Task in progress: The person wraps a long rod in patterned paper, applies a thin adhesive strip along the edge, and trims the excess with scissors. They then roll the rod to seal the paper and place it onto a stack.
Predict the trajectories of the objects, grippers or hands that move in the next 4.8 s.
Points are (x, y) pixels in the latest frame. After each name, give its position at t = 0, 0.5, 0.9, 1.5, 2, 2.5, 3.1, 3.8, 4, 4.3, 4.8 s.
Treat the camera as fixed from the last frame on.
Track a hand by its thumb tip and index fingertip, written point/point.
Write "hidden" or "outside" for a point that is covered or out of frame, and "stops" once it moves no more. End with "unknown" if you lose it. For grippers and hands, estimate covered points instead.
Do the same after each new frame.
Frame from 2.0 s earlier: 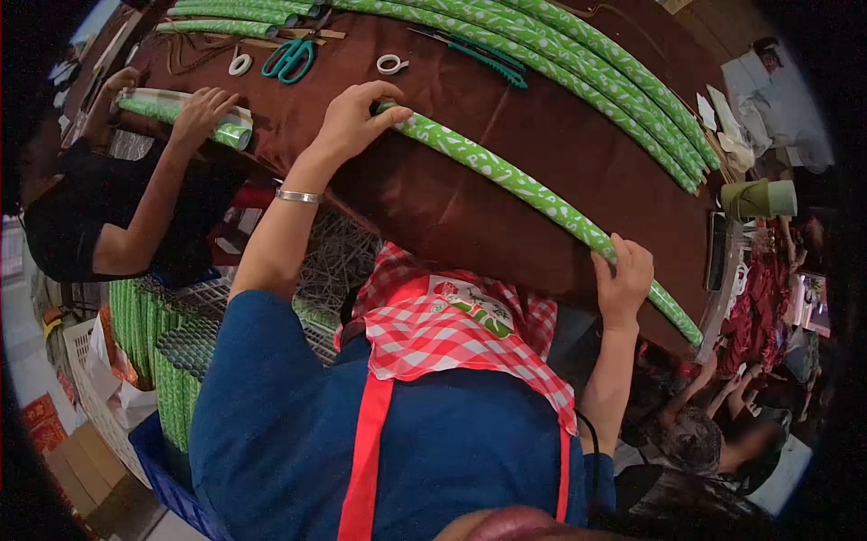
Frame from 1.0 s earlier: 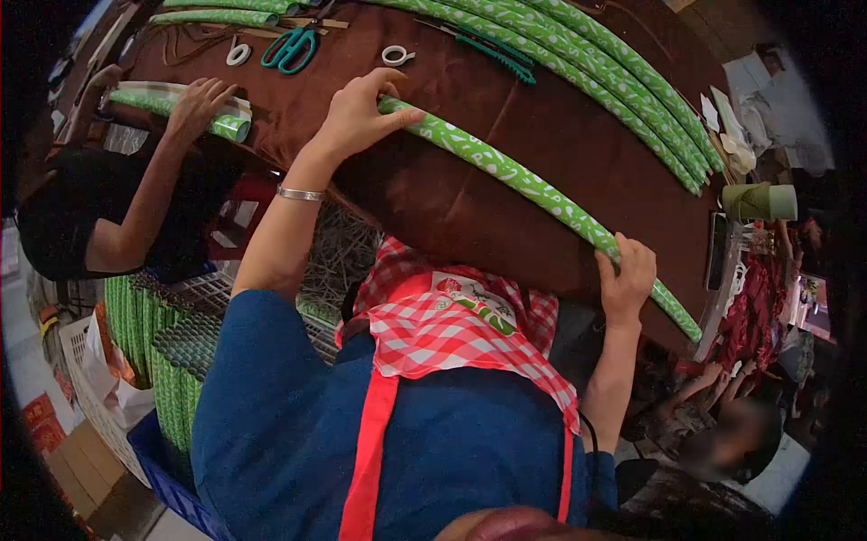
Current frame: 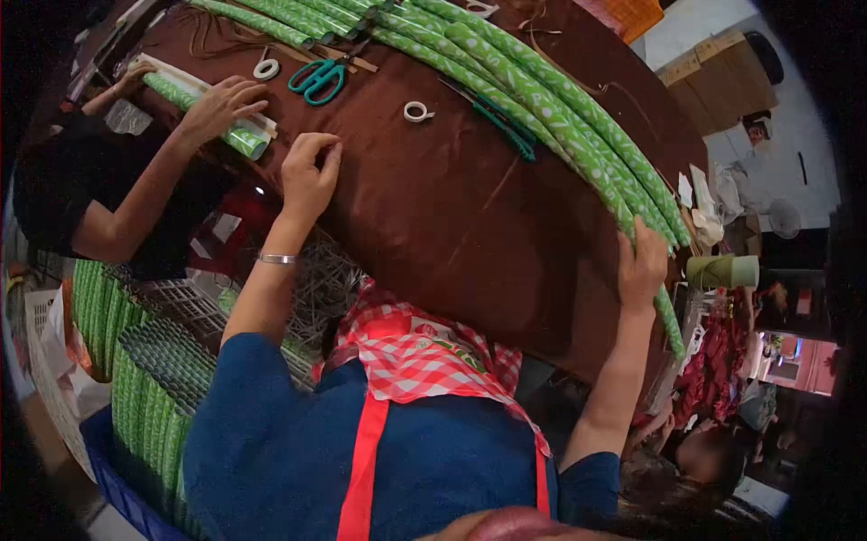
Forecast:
green patterned wrapped rod: (569, 135) (533, 85) (529, 115) stops
green patterned paper roll with white flap: hidden hidden hidden hidden hidden hidden (218, 494) (422, 260) (439, 252) (549, 241) (542, 232)
left hand: (336, 146)/(334, 140) (333, 149)/(331, 142) (334, 148)/(333, 143) (215, 319)/(212, 311) (179, 416)/(161, 408) (193, 453)/(181, 449) (230, 483)/(215, 474) (623, 275)/(621, 259) (653, 344)/(651, 317) (591, 299)/(580, 258) (541, 255)/(540, 243)
right hand: (623, 233)/(636, 215) (579, 153)/(582, 138) (550, 223)/(555, 213) (550, 219)/(556, 205) (551, 222)/(558, 206) (550, 220)/(557, 206) (548, 222)/(555, 209) (425, 357)/(385, 349) (504, 316)/(482, 289) (602, 295)/(608, 265) (580, 288)/(600, 270)

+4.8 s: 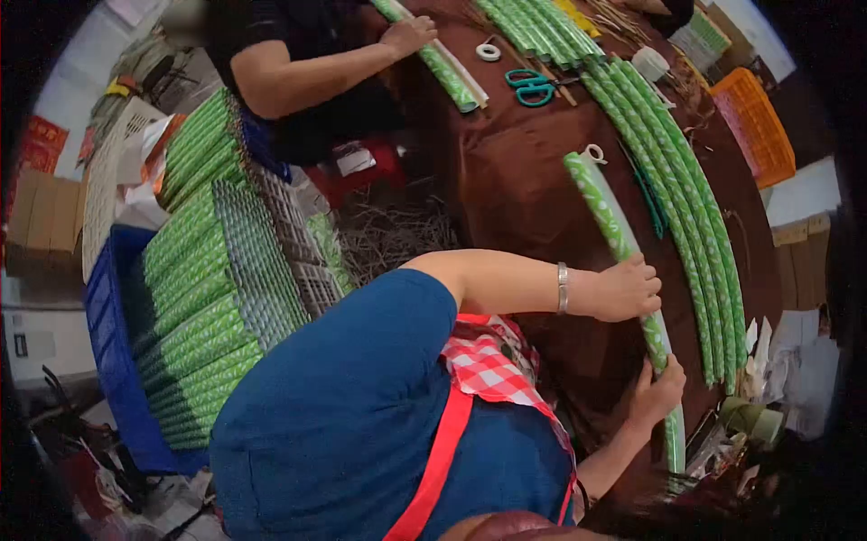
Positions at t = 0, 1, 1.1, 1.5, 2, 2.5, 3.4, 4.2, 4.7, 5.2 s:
green patterned paper roll with white flap: (645, 298) (622, 326) (620, 327) (612, 325) (634, 368) (630, 380) (639, 410) (617, 389) (609, 370) (603, 369)
small white tape roll: (593, 153) (593, 153) (593, 153) (595, 154) (672, 354) (668, 398) (664, 442) (657, 437) stops
left hand: (637, 314)/(641, 304) (608, 327)/(625, 312) (608, 323)/(621, 307) (600, 156)/(593, 143) (666, 361)/(657, 359) (664, 407)/(652, 402) (655, 450)/(654, 443) (655, 450)/(658, 440) (661, 445)/(660, 438) (659, 441)/(660, 438)
right hand: (650, 360)/(671, 352) (633, 393)/(652, 390) (634, 396)/(650, 394) (635, 398)/(649, 394) (635, 397)/(647, 397) (647, 443)/(650, 445) (664, 465)/(670, 462) (659, 463)/(653, 461) (657, 472)/(653, 472) (656, 473)/(651, 474)

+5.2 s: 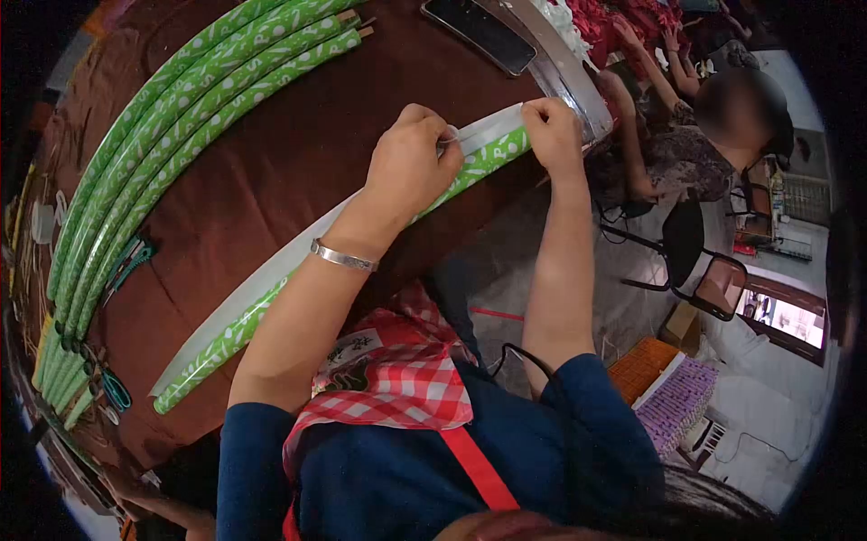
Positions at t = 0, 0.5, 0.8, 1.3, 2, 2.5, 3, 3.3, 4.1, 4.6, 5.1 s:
green patterned paper roll with white flap: (339, 246) (341, 246) (341, 245) (341, 245) (336, 249) (324, 255) (313, 265) (297, 272) (294, 283) (279, 293) (272, 301)
small white tape roll: (444, 141) (445, 139) (443, 139) hidden hidden hidden hidden hidden hidden hidden (164, 369)
left hand: (450, 145)/(446, 138) (450, 144)/(441, 143) (452, 142)/(438, 144) (442, 144)/(432, 147) (441, 146)/(431, 147) (443, 146)/(432, 145) (443, 144)/(431, 145) (418, 168)/(390, 166) (161, 382)/(166, 390) (168, 362)/(169, 368) (169, 354)/(165, 362)
right hand: (524, 107)/(526, 111) (523, 106)/(525, 110) (523, 105)/(526, 110) (525, 104)/(528, 107) (524, 102)/(527, 107) (525, 103)/(536, 95) (460, 154)/(461, 141) (463, 153)/(460, 140) stops

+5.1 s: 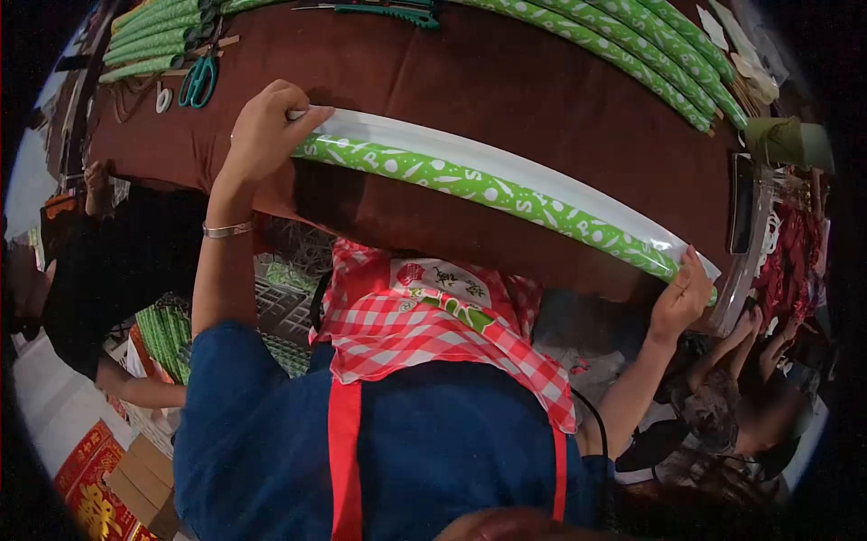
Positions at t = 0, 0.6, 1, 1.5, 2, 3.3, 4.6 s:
green patterned paper roll with white flap: (494, 192) (486, 187) (474, 184) (435, 184) (425, 182) (419, 182) (325, 162)
small white tape roll: (294, 115) hidden hidden hidden hidden (236, 108) hidden
left hand: (319, 110)/(301, 111) (331, 109)/(301, 114) (332, 110)/(305, 110) (321, 108)/(296, 110) (234, 112)/(231, 114) (251, 104)/(239, 106) (158, 114)/(170, 76)
right hand: (687, 268)/(683, 251) (689, 268)/(683, 252) (618, 239)/(637, 212) (345, 168)/(332, 132) (350, 164)/(333, 131) (347, 168)/(330, 129) (217, 78)/(220, 56)

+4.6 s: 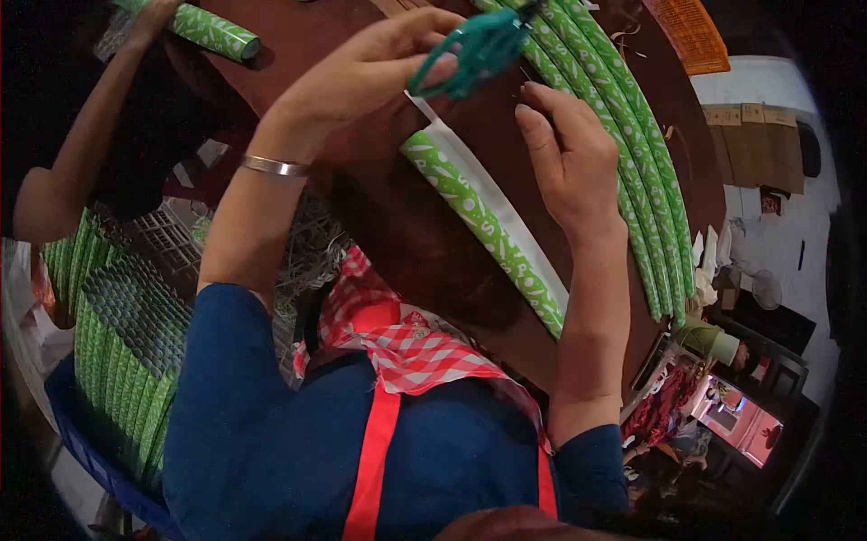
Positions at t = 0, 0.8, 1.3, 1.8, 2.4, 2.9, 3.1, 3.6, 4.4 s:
teal-handled scissors: (485, 45) (531, 123) (529, 106) (517, 158) (527, 156) (508, 161) (504, 158) (525, 136) (499, 117)
left hand: (457, 66)/(480, 35) (532, 38)/(552, 65) (477, 7)/(497, 14) (417, 101)/(416, 91) (424, 110)/(422, 101) (427, 126)/(427, 116) (424, 127)/(423, 118) (425, 111)/(422, 102) (424, 108)/(426, 99)
right hand: (520, 116)/(532, 96) (551, 149)/(562, 127) (525, 147)/(542, 84) (513, 184)/(519, 133) (528, 177)/(533, 117) (516, 181)/(516, 129) (515, 180)/(516, 135) (541, 149)/(516, 98) (522, 112)/(479, 81)

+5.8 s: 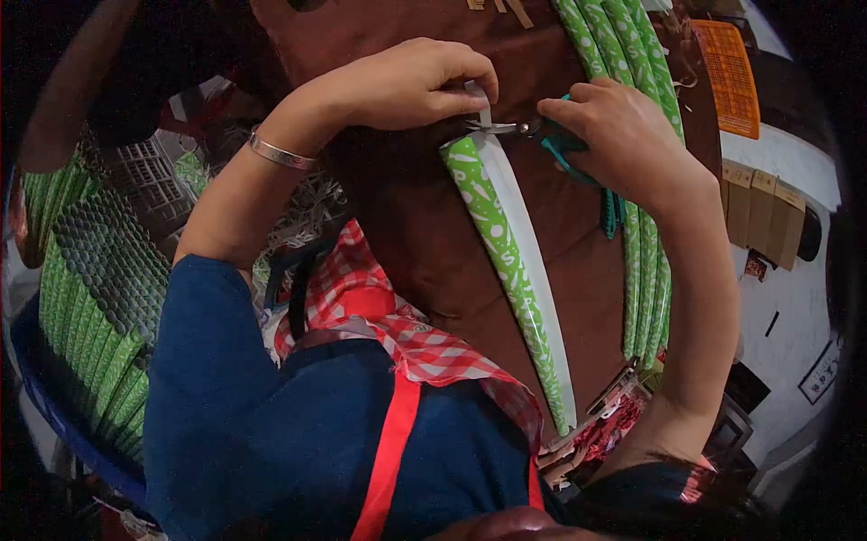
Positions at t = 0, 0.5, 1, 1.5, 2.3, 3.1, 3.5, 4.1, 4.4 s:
green patterned paper roll with white flap: (518, 277) (518, 277) (523, 300) (516, 273) (534, 319) (507, 327) (503, 306) (498, 334) (500, 328)
small white tape roll: (474, 92) (507, 55) (539, 21) (539, 21) (539, 21) (539, 21) (539, 21) (539, 21) hidden
teal-handled scissors: (549, 135) (570, 126) (564, 137) (553, 146) stops
left hand: (481, 108)/(484, 97) (486, 60)/(483, 51) (496, 257)/(519, 241) (487, 254)/(522, 246) (502, 257)/(534, 260) (477, 293)/(514, 282) (543, 314)/(581, 286) (671, 180)/(669, 170) (709, 244)/(709, 234)
right hand: (578, 143)/(548, 103) (566, 145)/(578, 105) (558, 151)/(581, 139) (526, 294)/(555, 277) (551, 355)/(554, 354) (531, 403)/(550, 403) (538, 404)/(553, 402) stops

